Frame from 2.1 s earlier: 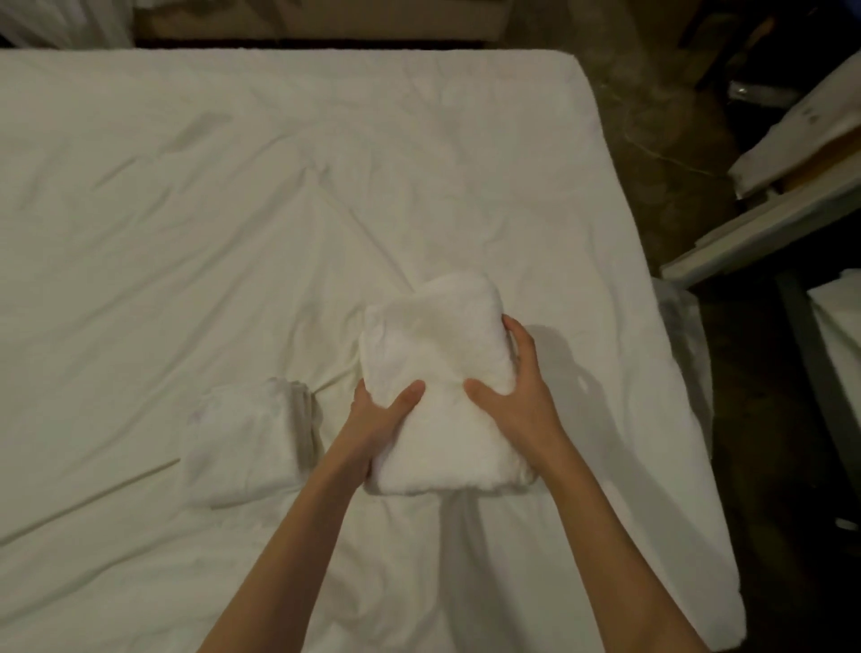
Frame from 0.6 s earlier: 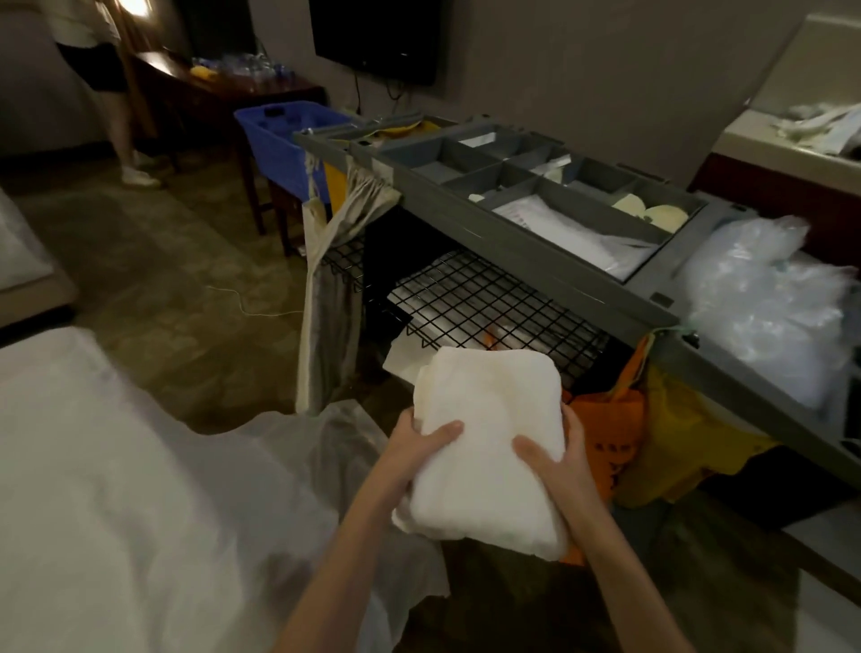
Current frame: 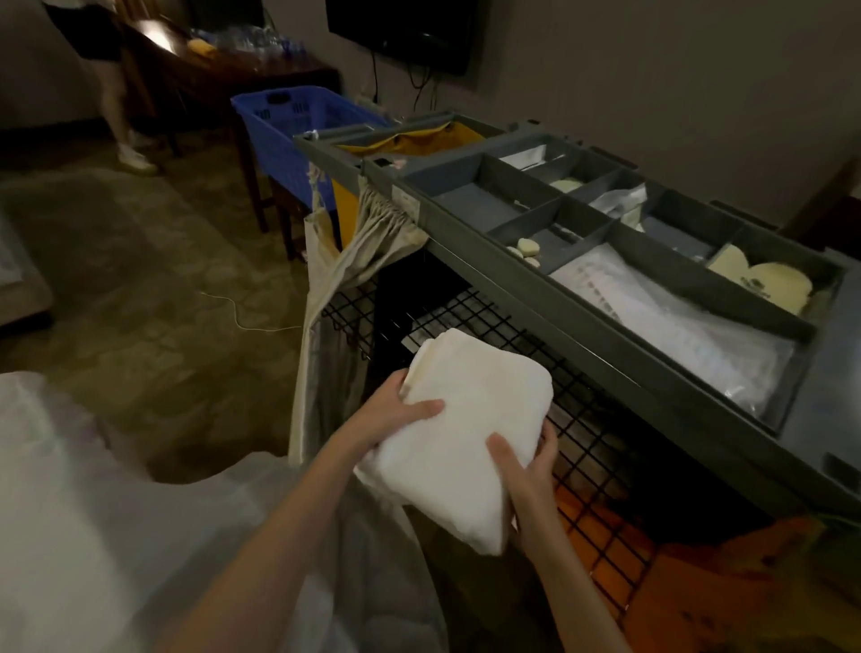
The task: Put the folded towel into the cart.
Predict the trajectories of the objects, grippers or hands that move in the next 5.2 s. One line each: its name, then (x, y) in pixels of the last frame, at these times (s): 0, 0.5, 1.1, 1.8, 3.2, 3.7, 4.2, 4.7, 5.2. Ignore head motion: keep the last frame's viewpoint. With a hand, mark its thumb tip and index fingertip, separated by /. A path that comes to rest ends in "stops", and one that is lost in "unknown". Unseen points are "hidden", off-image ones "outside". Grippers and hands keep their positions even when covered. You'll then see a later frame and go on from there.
thick folded white towel: (464, 431) (450, 377) (436, 350) (437, 342) (457, 360) (455, 363) (448, 356) stops
left hand: (446, 401)/(416, 371) (440, 336)/(424, 321) (437, 310)/(420, 294) (442, 370)/(390, 342) (450, 384)/(417, 360) (452, 392)/(422, 365) (449, 512)/(432, 472) outside/(316, 631) outside
right hand: (488, 435)/(541, 409) (468, 377)/(509, 368) (449, 339)/(492, 338) (453, 368)/(481, 334) (475, 399)/(505, 371) (478, 404)/(507, 380) (517, 537)/(520, 498) (545, 548)/(522, 506) (504, 578)/(505, 525)

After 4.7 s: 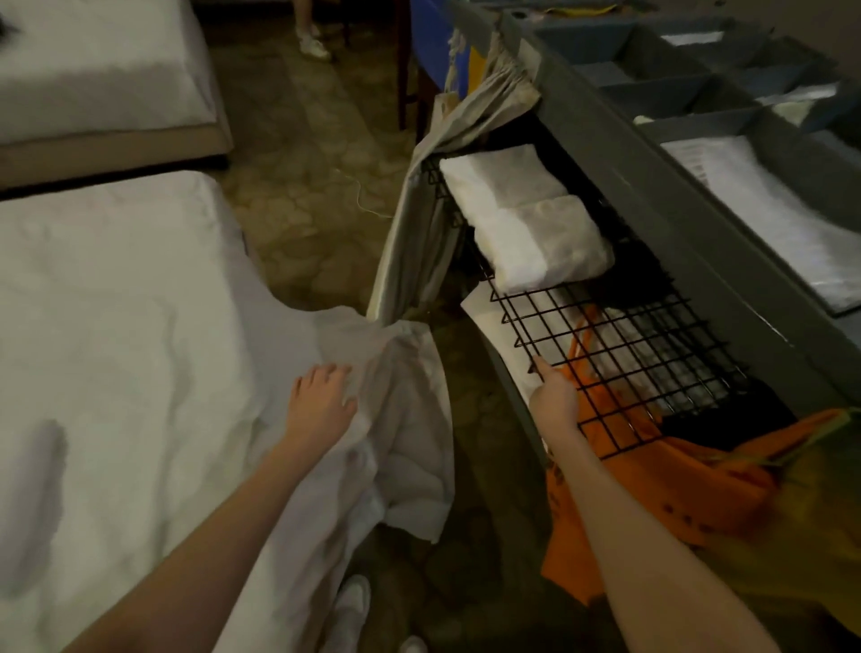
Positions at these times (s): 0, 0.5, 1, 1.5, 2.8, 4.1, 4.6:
textured folded white towel: (24, 505) (24, 505) (24, 505) (24, 505) (414, 348) (587, 354) (620, 331)
left hand: (352, 394)/(346, 362) (283, 405)/(275, 370) (53, 477)/(48, 437) outside (352, 322)/(362, 284) (537, 307)/(542, 292) (270, 363)/(291, 354)
right hand: (547, 389)/(540, 354) (500, 390)/(518, 356) (222, 444)/(245, 401) outside (422, 355)/(438, 328) (584, 354)/(622, 349) (346, 372)/(377, 345)

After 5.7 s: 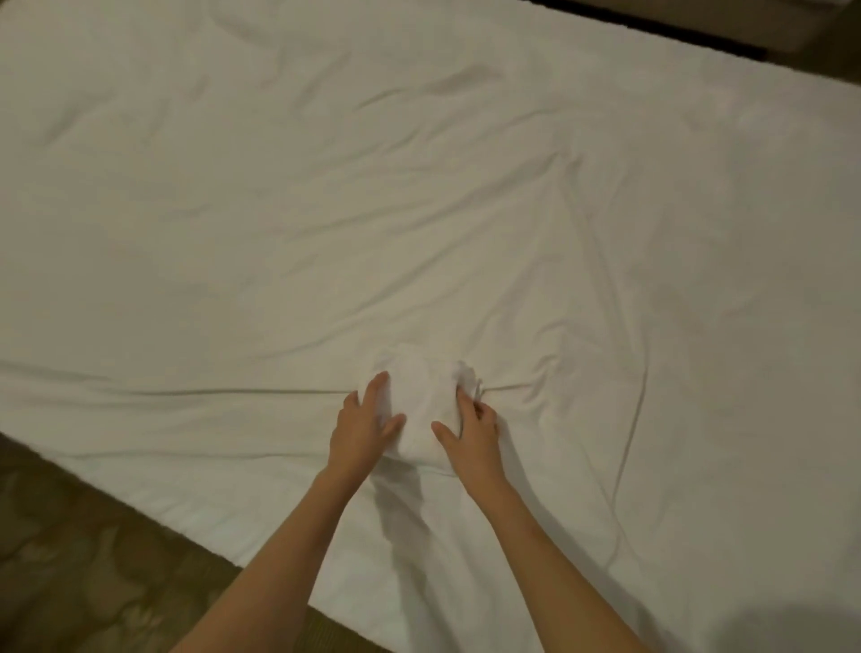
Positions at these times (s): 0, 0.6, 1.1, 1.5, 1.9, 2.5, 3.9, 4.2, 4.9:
small folded white towel: (422, 404) (602, 419) outside outside hidden outside outside outside outside
left hand: (405, 414)/(380, 373) (605, 423)/(569, 369) outside unknown
right hand: (434, 421)/(456, 384) (641, 453)/(670, 418) outside unknown

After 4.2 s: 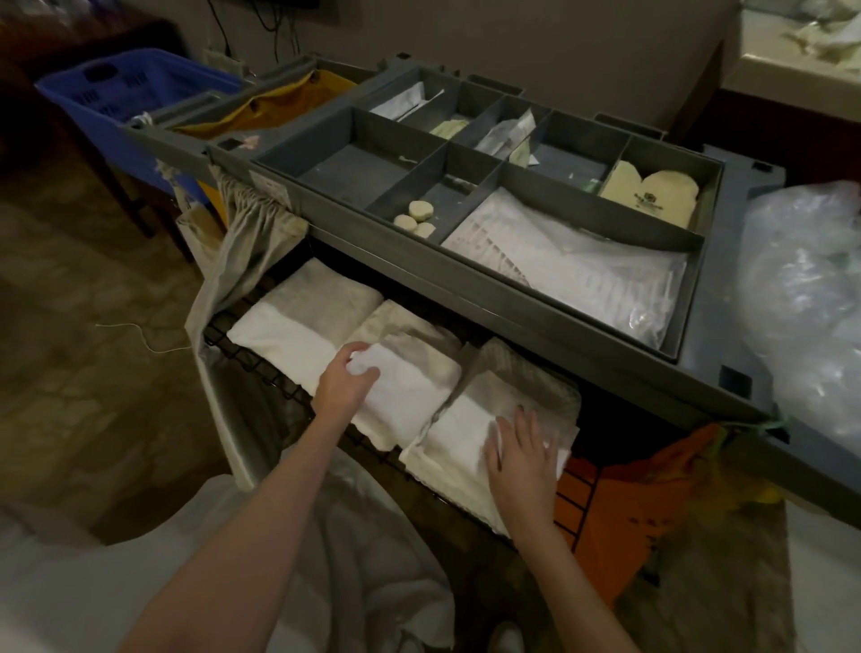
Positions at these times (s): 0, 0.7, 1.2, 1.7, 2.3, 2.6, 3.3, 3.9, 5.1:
black wire shelf: (383, 451) (383, 451) (383, 451) (383, 451) (383, 451) (391, 453) (420, 407) (429, 387) (443, 359)
left hand: (375, 369)/(371, 347) (354, 373)/(358, 356) (429, 472)/(376, 440) (440, 521)/(398, 470) (420, 509)/(402, 467) (405, 472)/(394, 465) (429, 421)/(433, 416) (442, 398)/(451, 404) (459, 371)/(447, 364)
right hand: (488, 435)/(495, 414) (460, 442)/(470, 406) (463, 581)/(470, 539) (467, 546)/(475, 525) (470, 530)/(470, 522) (473, 527)/(475, 524) (499, 471)/(500, 467) (510, 444)/(509, 447) (534, 414)/(535, 417)

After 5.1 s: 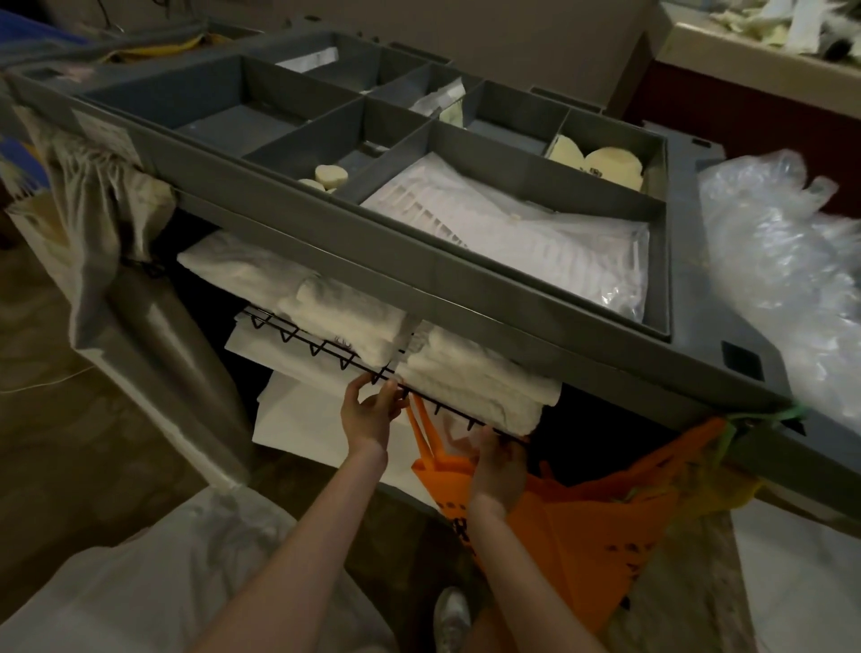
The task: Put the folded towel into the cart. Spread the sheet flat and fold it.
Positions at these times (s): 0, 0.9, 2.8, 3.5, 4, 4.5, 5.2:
black wire shelf: (370, 366) (371, 372) (394, 344) stops
left hand: (390, 381)/(375, 373) (396, 379)/(376, 389) (375, 439)/(369, 407) (321, 452)/(318, 415) (269, 478)/(256, 424) outside unknown
right hand: (488, 427)/(489, 431) (490, 416)/(496, 422) (438, 464)/(461, 438) (385, 465)/(388, 425) (357, 474)/(350, 420) outside/(340, 623) outside

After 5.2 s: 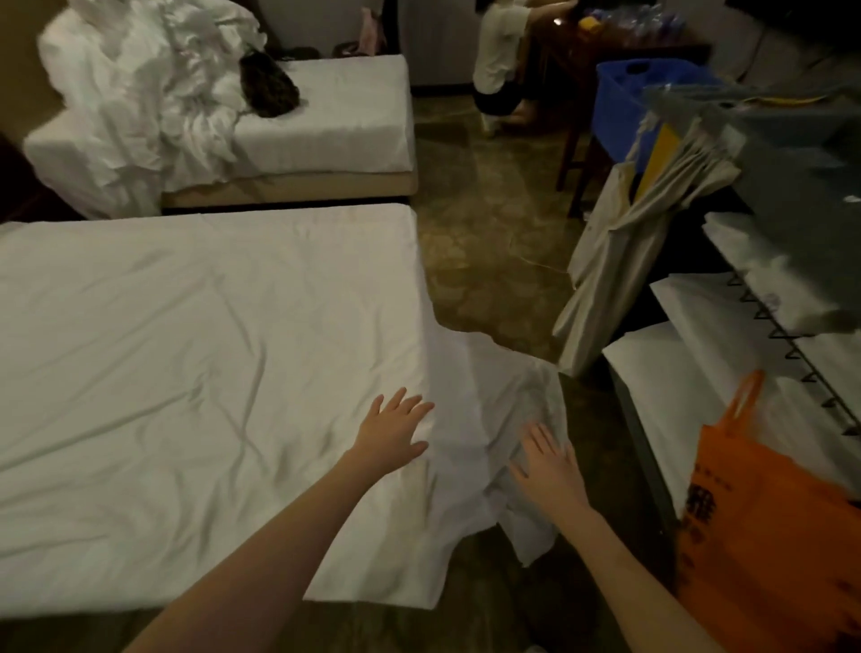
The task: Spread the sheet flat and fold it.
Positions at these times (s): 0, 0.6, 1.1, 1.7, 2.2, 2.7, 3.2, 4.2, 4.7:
white bed sheet: (202, 384) (202, 384) (202, 384) (264, 473) (265, 452) (302, 452) (290, 451) (315, 438) (285, 421)
left hand: (427, 438)/(430, 396) (385, 568)/(389, 521) (427, 638)/(409, 574) (424, 589)/(423, 576) (414, 568)/(412, 555) (498, 576)/(499, 564) (457, 529)/(461, 523) (567, 499)/(579, 492) (501, 434)/(485, 407)
right hand: (509, 454)/(521, 417) (439, 561)/(450, 519) (428, 615)/(420, 558) (426, 600)/(427, 562) (454, 571)/(455, 563) (500, 589)/(497, 586) (514, 566)/(509, 550) (580, 520)/(580, 509) (613, 481)/(602, 471)

